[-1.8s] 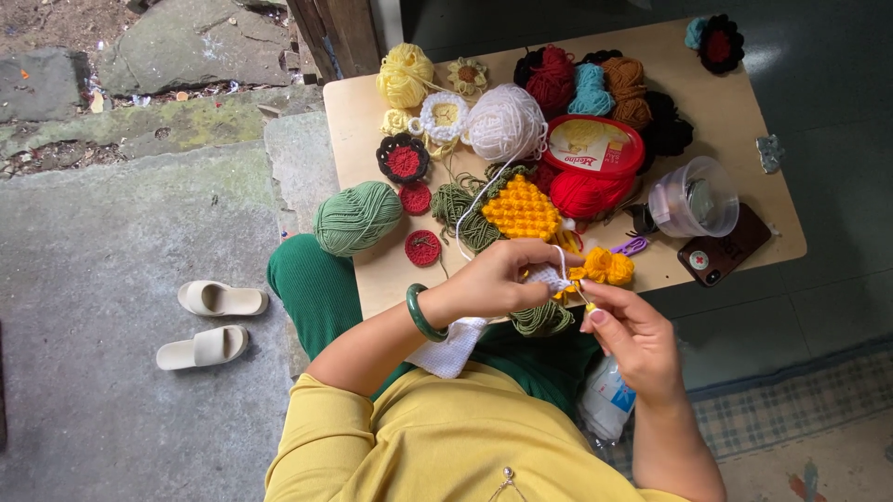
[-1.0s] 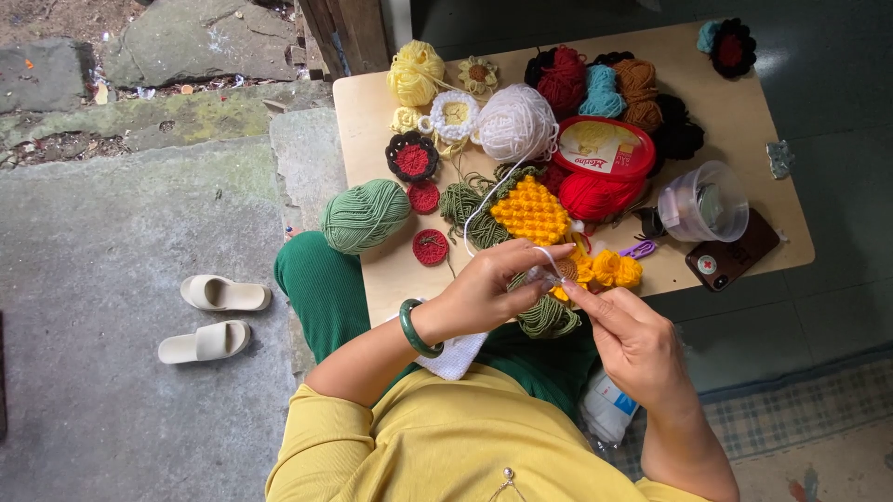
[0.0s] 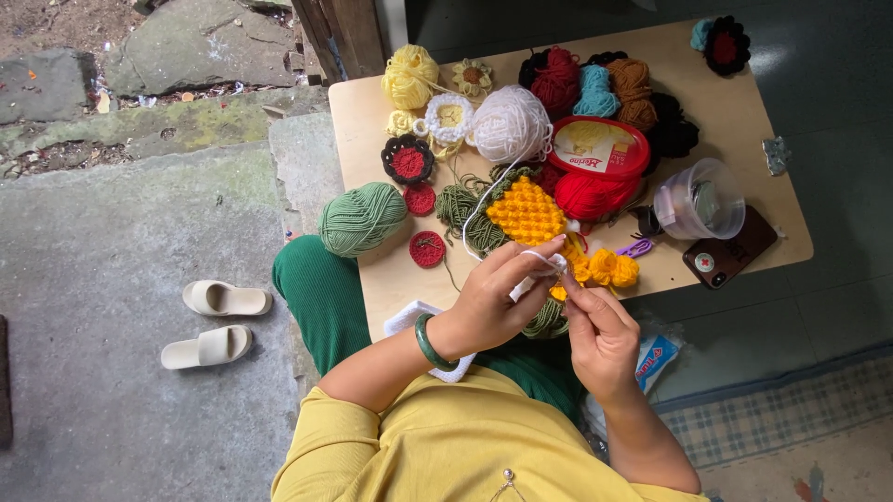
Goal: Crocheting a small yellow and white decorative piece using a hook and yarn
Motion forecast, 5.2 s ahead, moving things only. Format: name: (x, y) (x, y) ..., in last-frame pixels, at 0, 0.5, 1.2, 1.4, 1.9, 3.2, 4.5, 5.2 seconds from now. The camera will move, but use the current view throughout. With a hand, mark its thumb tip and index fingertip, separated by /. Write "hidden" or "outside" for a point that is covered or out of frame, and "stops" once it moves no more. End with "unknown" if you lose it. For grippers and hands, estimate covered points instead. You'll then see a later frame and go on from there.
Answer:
white crocheted piece: (452, 368) (411, 324) (455, 352) (456, 349) (456, 352) (456, 353) (413, 322) (413, 322)
yellow-handled crochet hook: (568, 293) (570, 293) (573, 300) (578, 304) (578, 306) (579, 312) (571, 292) (568, 291)
left hand: (555, 276)/(568, 242) (564, 282)/(563, 237) (536, 282)/(561, 251) (541, 293)/(560, 273) (554, 293)/(573, 265) (552, 304)/(571, 274) (557, 281)/(570, 253) (558, 279)/(569, 245)
right hand: (568, 301)/(559, 275) (575, 299)/(573, 275) (580, 309)/(562, 280) (583, 310)/(566, 278) (581, 310)/(566, 283) (587, 316)/(571, 288) (578, 309)/(561, 285) (570, 304)/(563, 280)

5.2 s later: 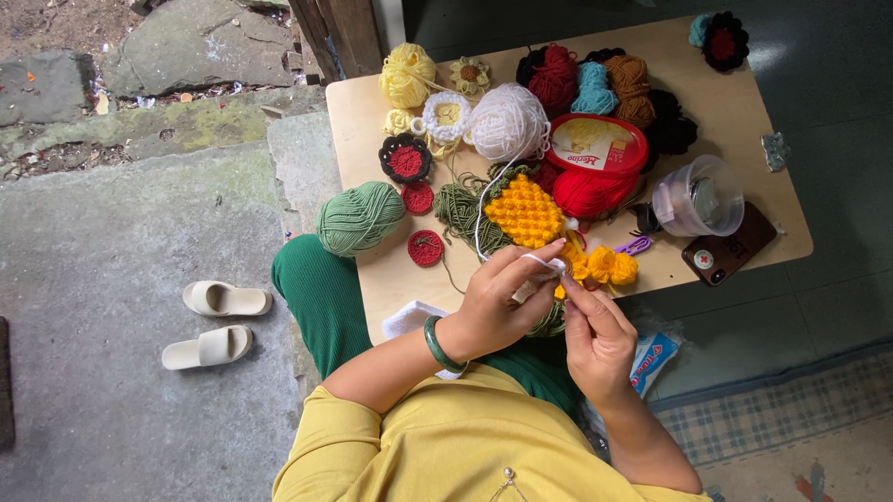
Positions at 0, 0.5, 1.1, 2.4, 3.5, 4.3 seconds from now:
white crocheted piece: (410, 322) (454, 360) (454, 353) (451, 347) (454, 357) (411, 322)
left hand: (556, 278)/(566, 244) (552, 289)/(556, 246) (544, 291)/(558, 264) (531, 292)/(558, 254) (544, 292)/(563, 250) (546, 283)/(558, 268)
right hand: (568, 304)/(561, 279) (566, 299)/(562, 280) (583, 302)/(569, 272) (568, 304)/(561, 290) (582, 316)/(564, 294) (579, 307)/(556, 284)

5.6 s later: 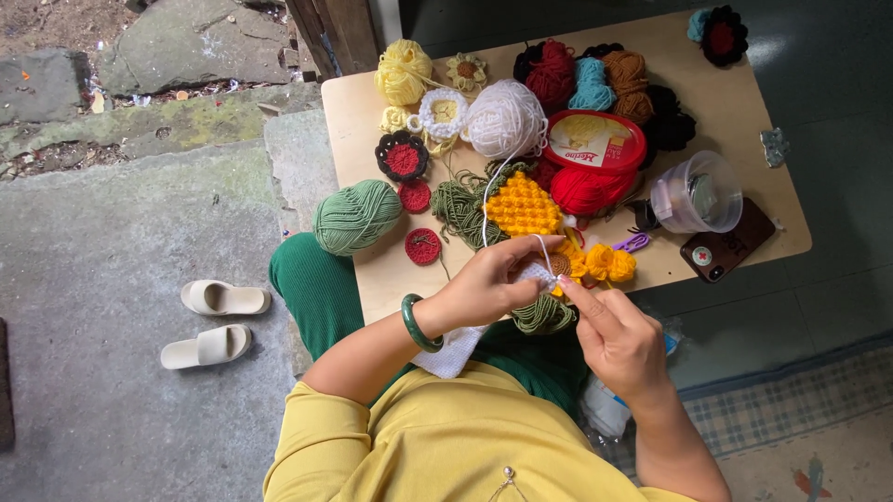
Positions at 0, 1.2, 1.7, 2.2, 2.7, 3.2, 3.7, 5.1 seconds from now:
white crocheted piece: (455, 350) (452, 349) (452, 345) (454, 354) (452, 365) (411, 322) (456, 354) (454, 358)
yellow-handled crochet hook: (569, 296) (573, 299) (581, 312) (583, 306) (568, 290) stops
left hand: (542, 290)/(560, 245) (542, 296)/(557, 254) (546, 303)/(569, 277) (554, 297)/(570, 269) (552, 283)/(566, 272) (560, 285)/(574, 245) (549, 289)/(557, 241) (549, 291)/(560, 259)

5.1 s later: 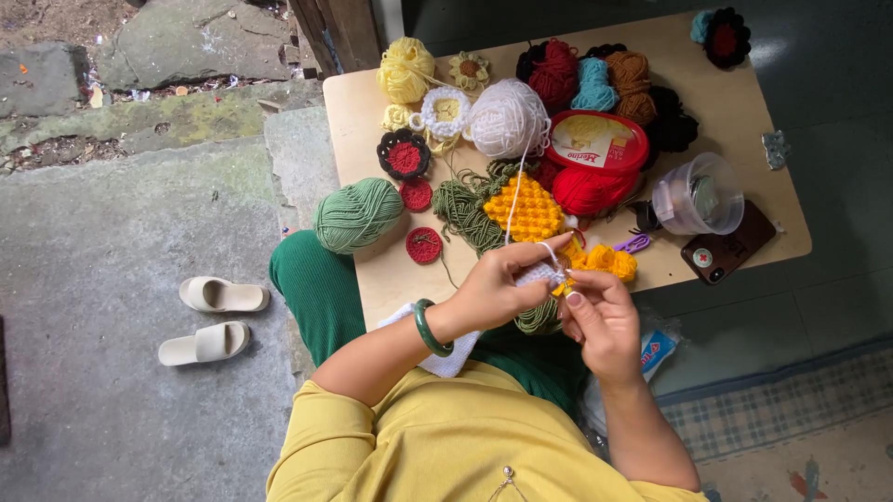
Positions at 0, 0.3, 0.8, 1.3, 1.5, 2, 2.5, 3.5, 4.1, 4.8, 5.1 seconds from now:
white crocheted piece: (455, 356) (453, 349) (456, 355) (456, 354) (456, 362) (412, 321) (414, 321) (457, 346) (412, 322) (453, 342) (456, 347)
yellow-handled crochet hook: (569, 291) (568, 300) (578, 310) (578, 300) (572, 293) (571, 293) (573, 293) (589, 303) (576, 292) (569, 308) (577, 309)
left hand: (551, 290)/(562, 257) (533, 294)/(551, 267) (555, 308)/(573, 278) (552, 297)/(572, 255) (552, 292)/(573, 269) (555, 282)/(578, 249) (565, 286)/(572, 243) (554, 299)/(578, 258) (563, 289)/(576, 240) (522, 293)/(550, 266) (545, 301)/(568, 272)
right hand: (578, 293)/(574, 269) (570, 306)/(564, 291) (586, 314)/(571, 286) (590, 315)/(570, 292) (595, 318)/(568, 293) (578, 309)/(564, 288) (576, 299)/(573, 280) (594, 309)/(579, 282) (587, 291)/(582, 270) (571, 315)/(563, 305) (586, 313)/(571, 284)

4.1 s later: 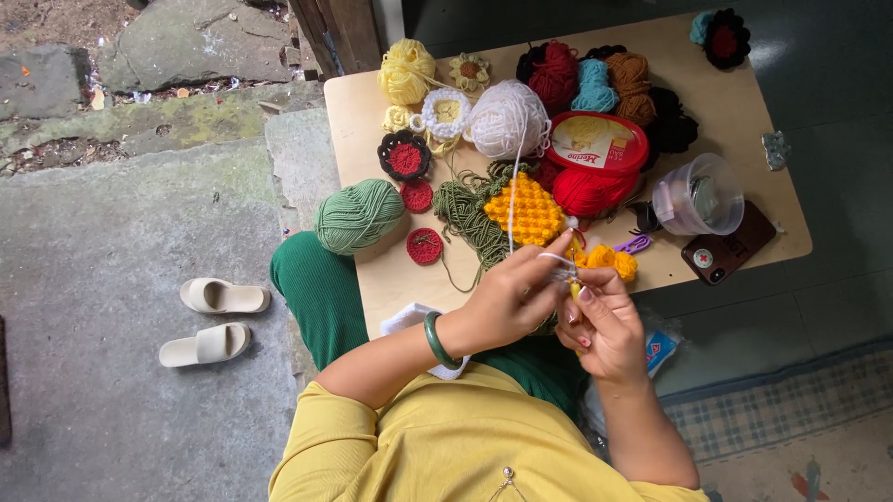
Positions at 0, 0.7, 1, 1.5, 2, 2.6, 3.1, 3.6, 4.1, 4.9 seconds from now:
white crocheted piece: (410, 322) (452, 341) (455, 346) (454, 350) (455, 358) (408, 321) (454, 355) (455, 348) stops
yellow-handled crochet hook: (575, 290) (568, 306) (576, 307) (579, 301) (569, 291) (565, 290) (567, 294) (581, 297) (593, 293) (576, 291)
left hand: (561, 287)/(574, 239) (521, 291)/(548, 265) (543, 300)/(567, 270) (550, 292)/(569, 259) (546, 286)/(564, 268) (550, 282)/(570, 243) (551, 291)/(558, 256) (548, 289)/(562, 265) (553, 290)/(570, 243) (546, 288)/(558, 256)
right hand: (586, 289)/(581, 268) (570, 314)/(562, 303) (585, 312)/(570, 282) (584, 310)/(573, 287) (587, 313)/(563, 293) (568, 297)/(557, 278) (567, 300)/(562, 281) (585, 303)/(568, 273) (597, 301)/(584, 268) (578, 295)/(576, 280)

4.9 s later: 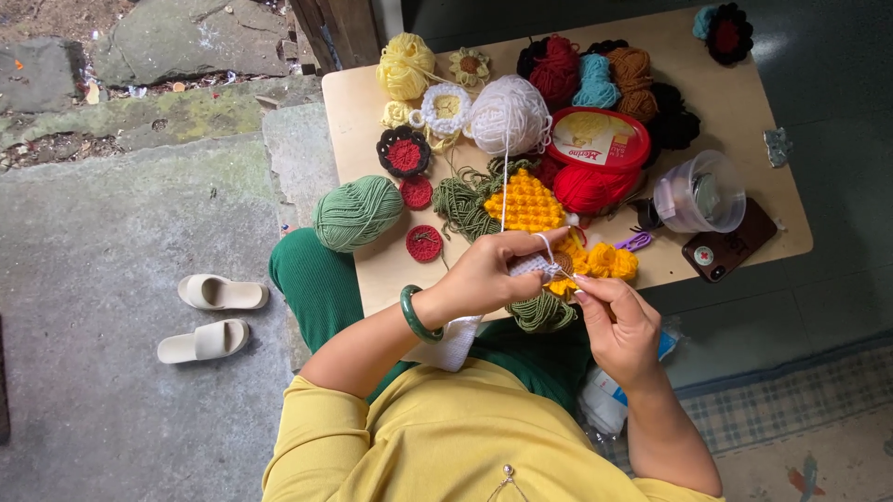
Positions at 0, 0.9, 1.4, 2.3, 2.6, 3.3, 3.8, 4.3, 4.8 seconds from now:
white crocheted piece: (452, 343) (458, 329) (527, 288) (426, 260) stops
yellow-handled crochet hook: (576, 289) (584, 263) (581, 256) (576, 246) (567, 259) (558, 266) (556, 269) (560, 268) (571, 279)
left hand: (547, 286)/(559, 254) (540, 263)/(572, 219) (512, 340)/(551, 309) (554, 236)/(557, 177) (541, 253)/(546, 196) (539, 262)/(550, 225) (545, 255)/(547, 212) (541, 266)/(537, 205) (537, 269)/(560, 236)
right hand: (578, 292)/(576, 277) (595, 277)/(576, 243) (623, 359)/(585, 342) (582, 249)/(582, 204) (574, 264)/(570, 230) (577, 276)/(547, 258) (559, 277)/(553, 248) (561, 270)/(552, 249) (575, 286)/(565, 252)

